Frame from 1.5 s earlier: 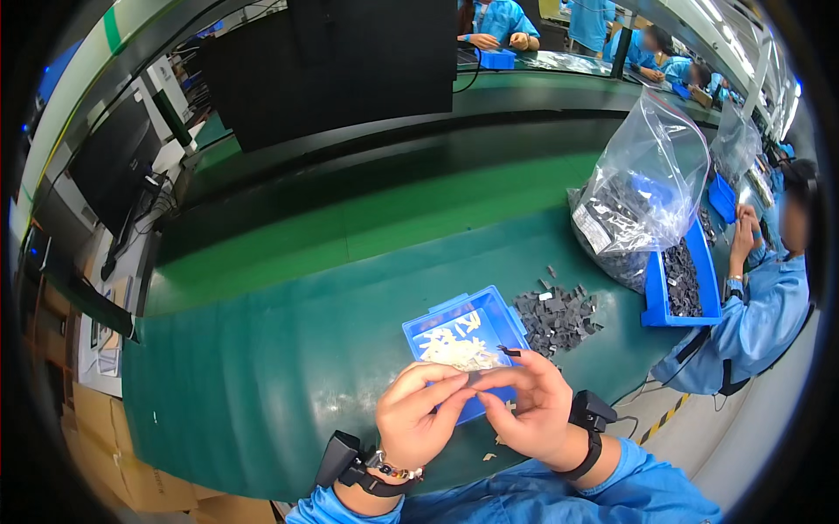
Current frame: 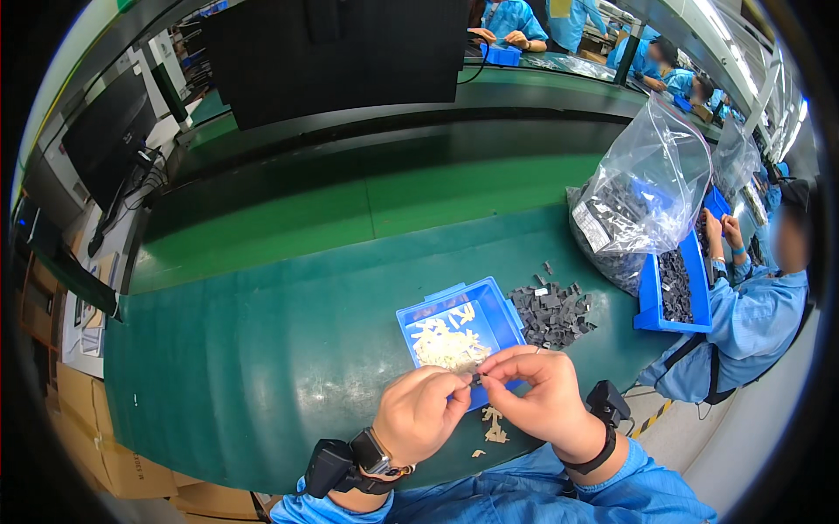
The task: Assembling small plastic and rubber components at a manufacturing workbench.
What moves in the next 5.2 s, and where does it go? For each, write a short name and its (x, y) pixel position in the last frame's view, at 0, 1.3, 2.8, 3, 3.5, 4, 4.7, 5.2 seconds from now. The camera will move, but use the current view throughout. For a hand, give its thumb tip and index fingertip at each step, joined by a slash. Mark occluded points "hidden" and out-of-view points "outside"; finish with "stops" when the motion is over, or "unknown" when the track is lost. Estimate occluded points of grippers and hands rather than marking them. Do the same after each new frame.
left hand: (466, 386)/(455, 382) (472, 392)/(448, 395) (462, 407)/(440, 406) (437, 385)/(415, 395) (436, 375)/(422, 387) (446, 379)/(430, 392) (473, 398)/(472, 390) (460, 390)/(459, 391)
right hand: (484, 384)/(483, 378) (492, 386)/(490, 380) (528, 392)/(533, 377) (676, 299)/(682, 290) (514, 421)/(515, 409) (498, 421)/(497, 413) (492, 387)/(487, 378) (476, 391)/(471, 382)

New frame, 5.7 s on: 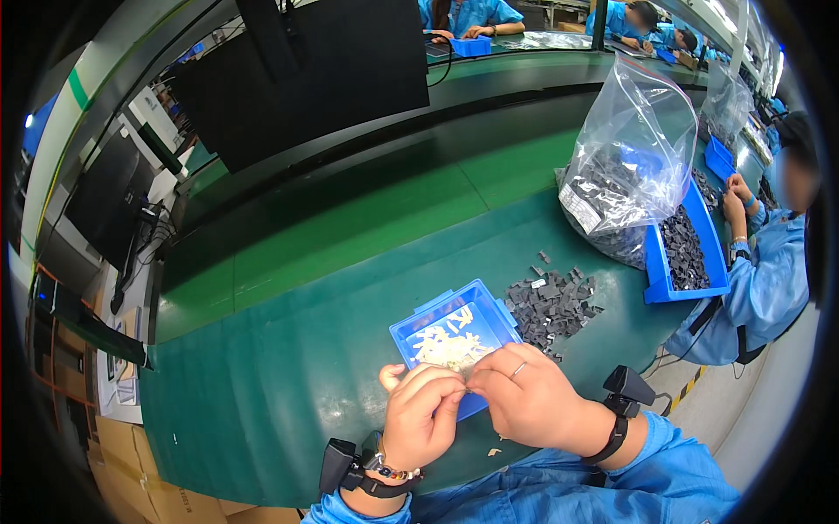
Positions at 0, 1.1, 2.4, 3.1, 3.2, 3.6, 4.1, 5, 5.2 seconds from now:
black T-shaped adhesive strip: hidden (467, 383) (455, 379) (591, 281) (585, 287) (559, 310) (515, 343) (488, 387) (489, 387)
small dark grey plastic piece: hidden hidden hidden hidden hidden (596, 289) (490, 400) (477, 390) (477, 391)
left hand: (457, 388)/(459, 392) (459, 388)/(461, 386) (442, 385)/(443, 387) (448, 391)/(447, 383) (454, 391)/(454, 385) (461, 397)/(466, 392) (480, 409)/(481, 392) (457, 394)/(466, 389) (456, 393)/(464, 390)
right hand: (484, 393)/(472, 385) (478, 391)/(472, 385) (493, 384)/(480, 377) (592, 306)/(593, 280) (608, 296)/(606, 268) (595, 296)/(588, 254) (497, 407)/(511, 341) (491, 401)/(487, 392) (491, 400)/(487, 393)

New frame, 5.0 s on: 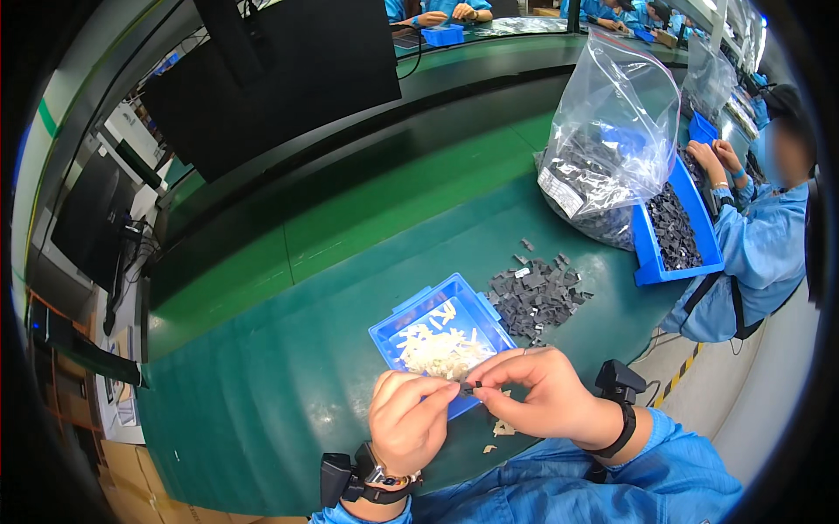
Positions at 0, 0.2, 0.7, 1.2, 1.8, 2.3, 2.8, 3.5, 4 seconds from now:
small dark grey plastic piece: (465, 388) (466, 388) (464, 388) (459, 410) (451, 421) (457, 421) hidden hidden hidden
black T-shaped adhesive strip: hidden hidden hidden hidden hidden hidden hidden (507, 434) (521, 454)
left hand: (446, 392)/(453, 387) (445, 391)/(452, 388) (446, 389)/(451, 387) (444, 401)/(449, 410) (452, 408)/(455, 412) (453, 410)/(450, 415) (434, 386)/(434, 384) stops
right hand: (481, 398)/(476, 389) (481, 397)/(476, 390) (476, 395)/(475, 388) (471, 408)/(466, 395) (468, 433)/(456, 421) (460, 427)/(461, 412) (670, 241)/(679, 221) (522, 448)/(511, 433) (532, 461)/(527, 447)

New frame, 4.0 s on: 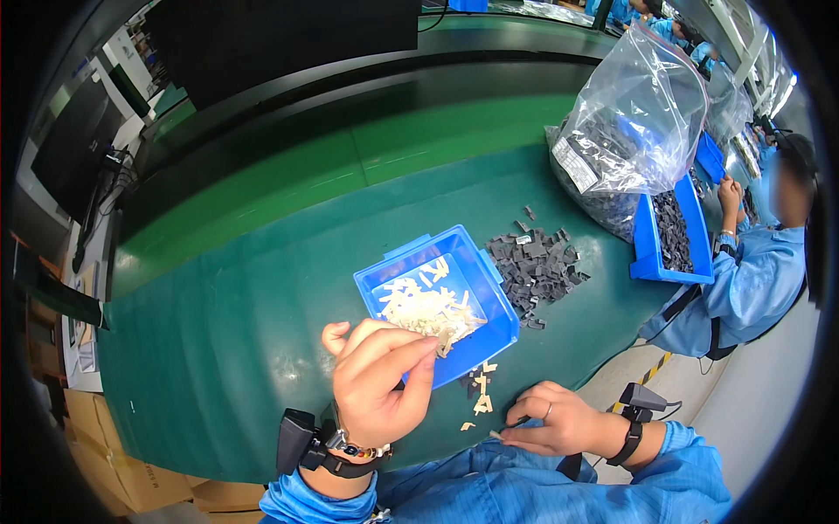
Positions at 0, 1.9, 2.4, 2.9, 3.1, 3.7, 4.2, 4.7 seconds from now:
black T-shaped adhesive strip: (497, 436) (426, 347) (420, 338) (422, 343) (423, 343) (423, 341) (440, 336) hidden
left hand: (425, 351)/(429, 347) (421, 348)/(417, 352) (410, 343)/(408, 343) (418, 347)/(412, 346) (422, 349)/(418, 351) (413, 348)/(417, 351) (417, 353)/(424, 346) (430, 372)/(440, 352)
right hand: (508, 445)/(504, 430) (444, 361)/(433, 347) (442, 339)/(433, 329) (428, 348)/(422, 348) (429, 347)/(424, 349) (438, 352)/(433, 346) (457, 352)/(456, 343) (447, 364)/(447, 349)

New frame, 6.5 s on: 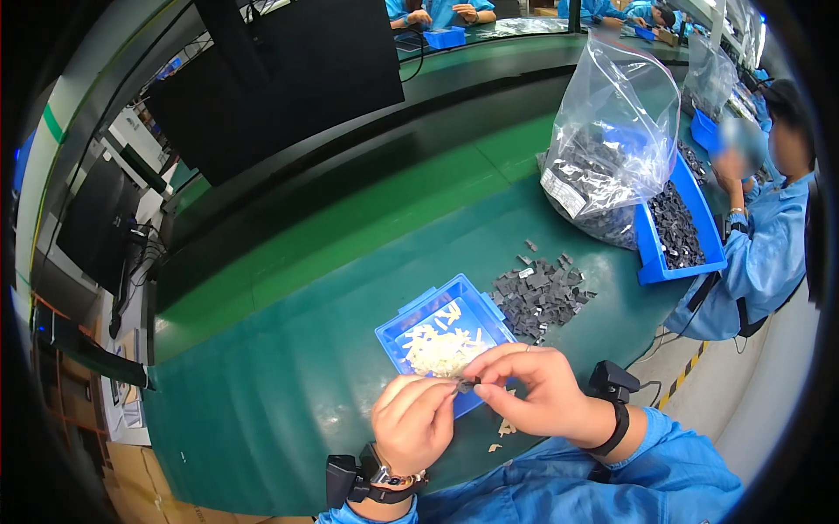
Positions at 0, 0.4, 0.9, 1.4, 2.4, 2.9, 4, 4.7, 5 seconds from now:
small dark grey plastic piece: (465, 385) (463, 389) (462, 392) (459, 406) (463, 422) (618, 330) (515, 414) hidden hidden
left hand: (447, 389)/(449, 386) (442, 390)/(446, 388) (440, 392)/(446, 392) (445, 399)/(446, 400) (452, 406)/(451, 406) (464, 401)/(460, 402) (491, 429)/(490, 416) (450, 389)/(451, 384) (452, 391)/(454, 387)
right hand: (477, 396)/(476, 385) (475, 394)/(474, 393) (475, 398)/(473, 394) (473, 407)/(472, 405) (467, 428)/(458, 410) (605, 340)/(608, 331) (524, 417)/(515, 410) (562, 399)/(554, 387) (521, 443)/(513, 429)

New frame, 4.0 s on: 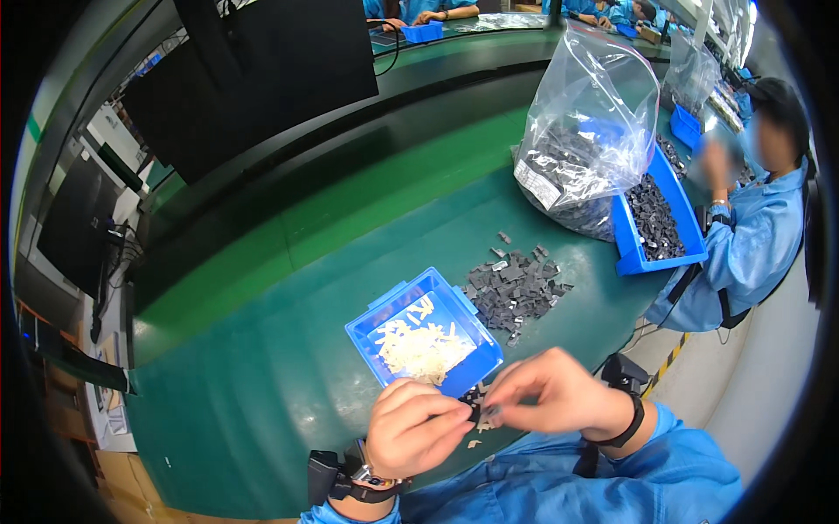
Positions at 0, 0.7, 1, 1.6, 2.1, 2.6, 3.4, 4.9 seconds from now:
cream-backed T-shaped adhesive strip: hidden hidden hidden hidden hidden hidden (499, 407) (431, 378)
left hand: (467, 426)/(465, 413) (422, 386)/(423, 381) (424, 388)/(426, 384) (427, 388)/(429, 385) (426, 388)/(427, 384) (423, 389)/(423, 383) (432, 398)/(431, 395) (420, 383)/(423, 388)
right hand: (500, 413)/(491, 406) (540, 394)/(531, 382) (500, 439)/(491, 425) (490, 459)/(482, 442) (499, 442)/(493, 441) (499, 439)/(492, 419) (504, 422)/(499, 418) (449, 375)/(440, 365)

